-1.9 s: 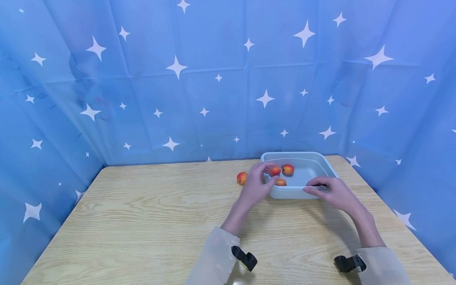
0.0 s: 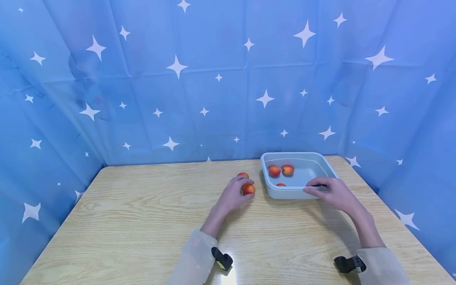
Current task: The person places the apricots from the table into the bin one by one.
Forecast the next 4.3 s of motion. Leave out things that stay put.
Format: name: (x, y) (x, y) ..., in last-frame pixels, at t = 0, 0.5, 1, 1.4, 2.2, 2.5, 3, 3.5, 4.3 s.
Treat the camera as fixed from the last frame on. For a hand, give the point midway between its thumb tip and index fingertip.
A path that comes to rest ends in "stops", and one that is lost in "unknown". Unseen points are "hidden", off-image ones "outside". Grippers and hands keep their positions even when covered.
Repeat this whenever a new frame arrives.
red-orange apricot: (248, 189) (247, 189) (248, 185) (248, 182) (260, 171) (264, 170) (272, 168) (280, 170) hidden
left hand: (259, 189) (257, 189) (256, 186) (257, 181) (269, 171) (274, 169) (282, 169) (291, 170) (293, 170)

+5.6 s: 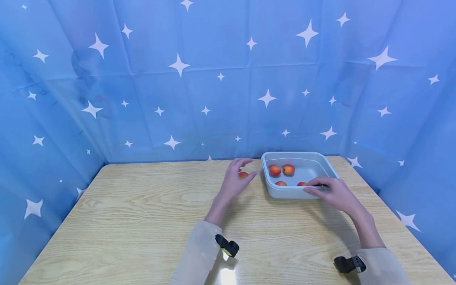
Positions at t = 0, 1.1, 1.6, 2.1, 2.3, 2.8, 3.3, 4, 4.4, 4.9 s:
red-orange apricot: (244, 176) (244, 176) (242, 176) (242, 174) (242, 173) (246, 169) (253, 165) (271, 166) (279, 166) (288, 170)
left hand: (261, 167) (253, 174) (251, 176) (250, 174) (251, 173) (255, 168) (262, 164) (280, 165) (290, 167) (299, 171)

